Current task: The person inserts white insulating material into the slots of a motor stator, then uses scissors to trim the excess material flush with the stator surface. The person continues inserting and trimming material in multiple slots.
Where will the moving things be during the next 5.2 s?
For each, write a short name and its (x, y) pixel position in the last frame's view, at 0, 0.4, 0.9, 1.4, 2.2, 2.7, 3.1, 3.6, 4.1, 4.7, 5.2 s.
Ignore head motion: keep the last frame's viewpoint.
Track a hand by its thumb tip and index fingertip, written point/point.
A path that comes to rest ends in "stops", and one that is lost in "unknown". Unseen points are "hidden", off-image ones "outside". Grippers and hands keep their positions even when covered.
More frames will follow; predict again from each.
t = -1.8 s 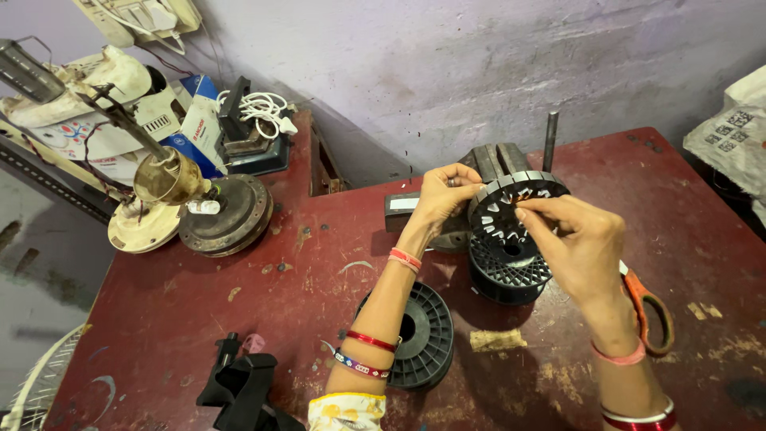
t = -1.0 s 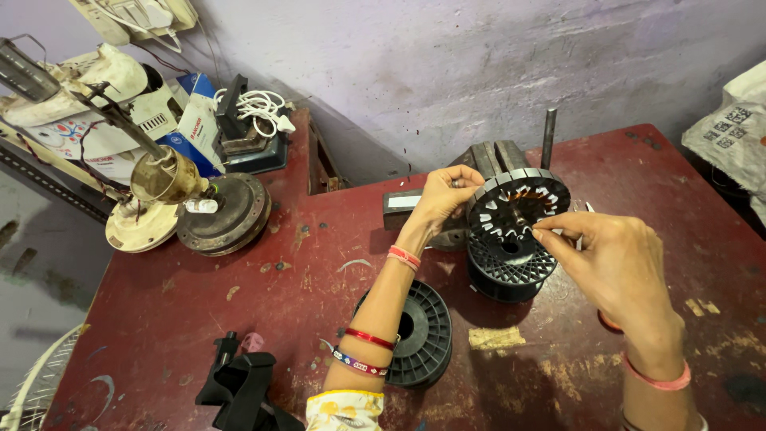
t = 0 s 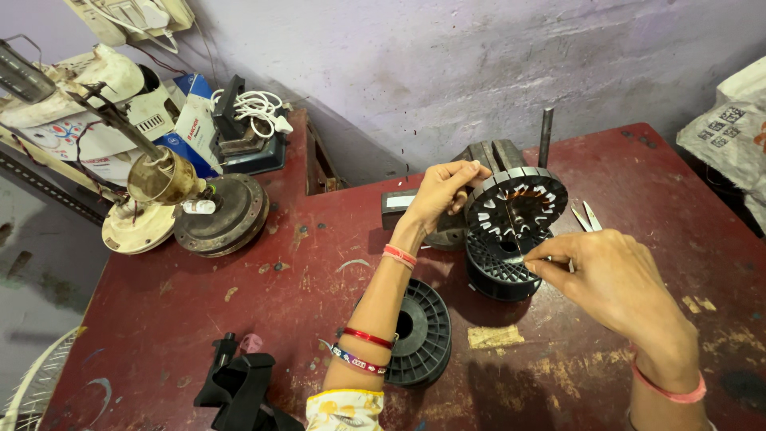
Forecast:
thin copper wire: (513, 232) (513, 240) (509, 243) (507, 244) (510, 244) (513, 241) (516, 241) (523, 255) (506, 214) (506, 209) (484, 229)
left hand: (474, 164)/(487, 176) (476, 166)/(487, 173) (493, 208)/(498, 173) (504, 209)/(502, 175) (501, 210)/(501, 175) (482, 186)/(494, 152) (475, 167)/(489, 161) (519, 260)/(517, 242) (495, 231)/(488, 240) (469, 210)/(465, 212) (445, 219)/(444, 229)
right hand: (528, 264)/(531, 256) (526, 276)/(525, 264) (523, 284)/(522, 272) (520, 285)/(519, 270) (522, 284)/(520, 271) (526, 280)/(522, 266) (527, 280)/(525, 265) (537, 271)/(535, 257) (564, 195)/(548, 177) (546, 233)/(543, 219) (547, 212)/(530, 179)

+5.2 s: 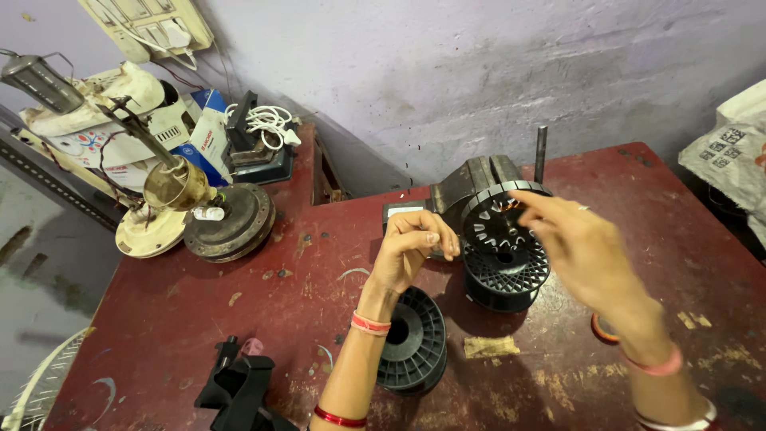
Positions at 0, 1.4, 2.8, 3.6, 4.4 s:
thin copper wire: (472, 243) (482, 212) (455, 217) (469, 214) (508, 221)
left hand: (434, 233)/(433, 243) (462, 201)/(461, 198) (454, 196)/(449, 196) (462, 202)/(461, 197) (468, 191)/(469, 187)
right hand: (532, 229)/(517, 198) (495, 229)/(499, 220) (448, 259)/(442, 241) (541, 203)/(528, 183) (581, 244)/(556, 236)

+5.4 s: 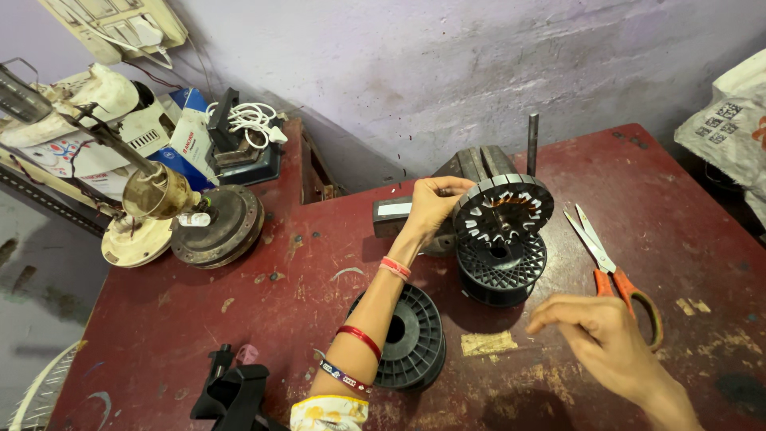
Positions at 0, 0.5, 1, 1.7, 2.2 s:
thin copper wire: (511, 266) (510, 278) (502, 289) (494, 217) (504, 214)
left hand: (471, 194)/(475, 186) (463, 197)/(465, 182) (461, 192)/(463, 183) (482, 208)/(472, 184) (480, 213)/(474, 184)
right hand: (563, 322)/(536, 324) (569, 351)/(538, 350) (541, 368)/(519, 374) (549, 344)/(534, 315) (527, 224)/(537, 209)

